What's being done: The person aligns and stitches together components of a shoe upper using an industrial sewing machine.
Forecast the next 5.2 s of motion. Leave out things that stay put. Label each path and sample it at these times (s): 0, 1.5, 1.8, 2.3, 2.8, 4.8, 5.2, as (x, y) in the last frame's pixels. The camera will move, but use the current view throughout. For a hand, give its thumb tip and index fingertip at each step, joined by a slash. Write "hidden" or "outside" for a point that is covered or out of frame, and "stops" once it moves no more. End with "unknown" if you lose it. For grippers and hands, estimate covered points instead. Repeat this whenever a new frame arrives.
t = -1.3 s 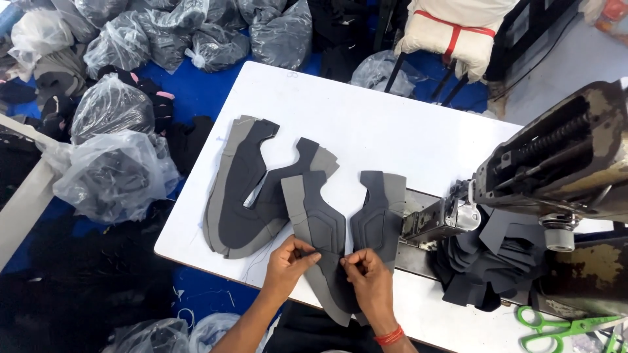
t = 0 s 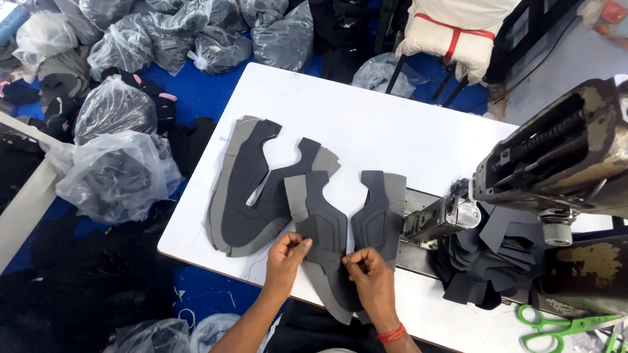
black and grey shoe upper with side panel: (344, 240) (345, 240) (344, 240) (344, 241) (345, 244) (437, 315) (499, 342)
left hand: (309, 244)/(306, 246) (317, 247)/(314, 232) (317, 246)/(317, 231) (328, 257)/(326, 243) (336, 267)/(333, 257) (374, 312)/(372, 290) outside/(470, 329)

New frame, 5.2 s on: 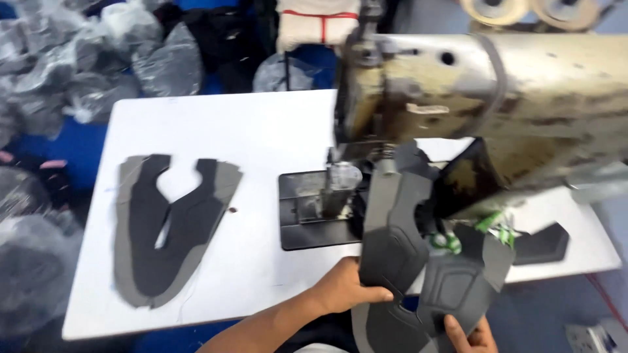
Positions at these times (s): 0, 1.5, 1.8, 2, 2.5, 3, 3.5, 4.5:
black and grey shoe upper with side panel: (417, 279) (413, 269) (404, 261) stops
left hand: (387, 300)/(385, 280) (389, 284)/(386, 267) (383, 283)/(382, 271) (386, 287)/(384, 273) (388, 287)/(385, 274) (386, 288)/(383, 274) (384, 289)/(382, 273) (391, 287)/(386, 275)
right hand: (454, 318)/(466, 299) (456, 291)/(481, 264) (447, 289)/(487, 272) (414, 297)/(413, 279) (398, 288)/(399, 276) (397, 288)/(398, 277) (397, 289)/(398, 280) (427, 293)/(441, 280)

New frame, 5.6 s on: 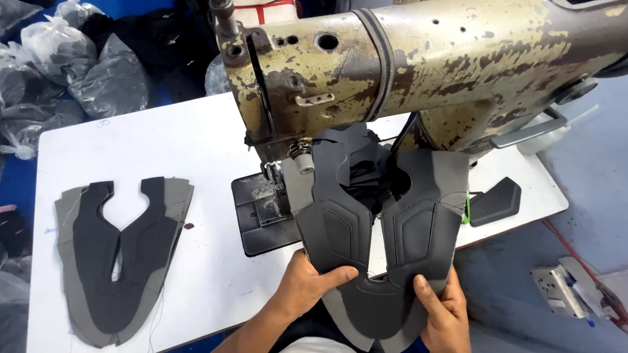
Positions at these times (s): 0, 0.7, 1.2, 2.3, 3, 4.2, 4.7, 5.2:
black and grey shoe upper with side panel: (375, 250) (373, 248) (366, 249) (366, 249) (356, 256) (327, 239) (310, 236) (312, 226)
left hand: (354, 272)/(350, 259) (353, 274)/(349, 261) (353, 276)/(349, 261) (350, 272)/(351, 252) (318, 246)/(318, 246) (300, 225)/(284, 236) (287, 228)/(293, 227) (274, 193)/(272, 196)
right hand: (421, 277)/(424, 247) (417, 275)/(425, 246) (417, 270)/(443, 248) (379, 289)/(385, 278) (372, 293)/(376, 283) unknown

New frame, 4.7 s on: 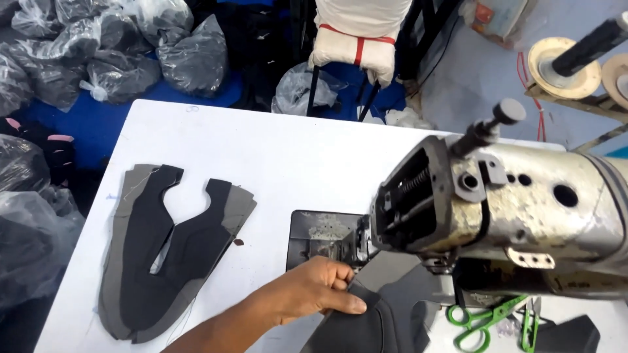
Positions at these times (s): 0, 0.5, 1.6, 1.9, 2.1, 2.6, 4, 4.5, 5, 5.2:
black and grey shoe upper with side panel: (383, 319) (370, 292) (374, 291) (372, 288) (374, 288) (372, 296) (398, 294) (393, 283) (375, 283) (358, 282)
left hand: (361, 301)/(361, 296) (356, 255)/(349, 254) (351, 256)/(351, 220) (350, 253)/(351, 219) (355, 255)/(353, 219) (332, 246)/(324, 240) (370, 291)/(371, 257) (381, 294)/(382, 259) (348, 267)/(353, 230) (335, 254)/(336, 217)

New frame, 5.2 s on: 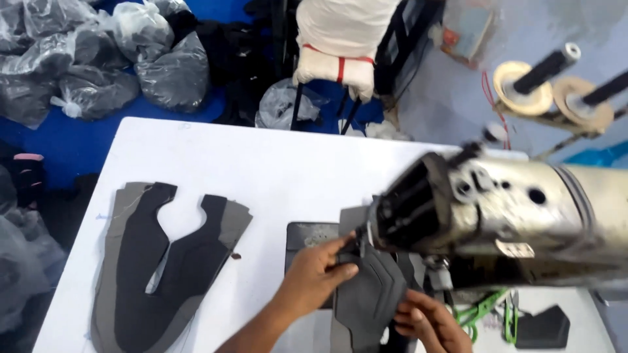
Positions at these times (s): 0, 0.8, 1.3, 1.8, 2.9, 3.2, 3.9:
black and grey shoe upper with side panel: (371, 296) (380, 317) (381, 318) (382, 318) (375, 310) (375, 305) (378, 291)
left hand: (356, 270)/(353, 235) (365, 276)/(363, 239) (370, 279)/(367, 242) (370, 282)/(367, 243) (362, 276)/(360, 239) (362, 272)/(357, 235) (366, 278)/(329, 233)
right hand: (418, 309)/(413, 297) (403, 323)/(393, 311) (396, 328)/(394, 312) (397, 334)/(410, 295) (393, 329)/(414, 284) (394, 325)/(413, 279) (395, 307)/(406, 287)

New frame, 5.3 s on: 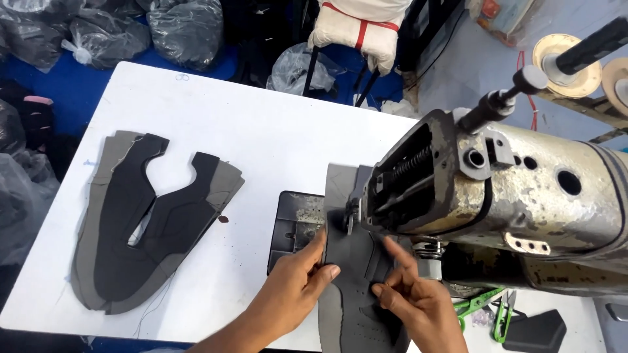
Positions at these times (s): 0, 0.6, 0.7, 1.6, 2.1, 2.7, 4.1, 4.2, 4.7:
black and grey shoe upper with side panel: (361, 267) (359, 249) (360, 246) (339, 239) (340, 244) (341, 256) stops
left hand: (338, 269)/(325, 224) (341, 243)/(327, 207) (342, 238)/(327, 201) (342, 214)/(365, 194) (335, 246)/(332, 203) (344, 250)/(332, 240) (346, 254)/(344, 237) (346, 252)/(345, 237) (343, 258)/(341, 226)
right hand: (381, 290)/(381, 279) (379, 267)/(374, 247) (378, 262)/(375, 248) (355, 259)/(359, 256) (352, 257)/(361, 250) (365, 259)/(366, 248) (360, 258)/(368, 247) (360, 258)/(367, 247) (376, 263)/(377, 242)

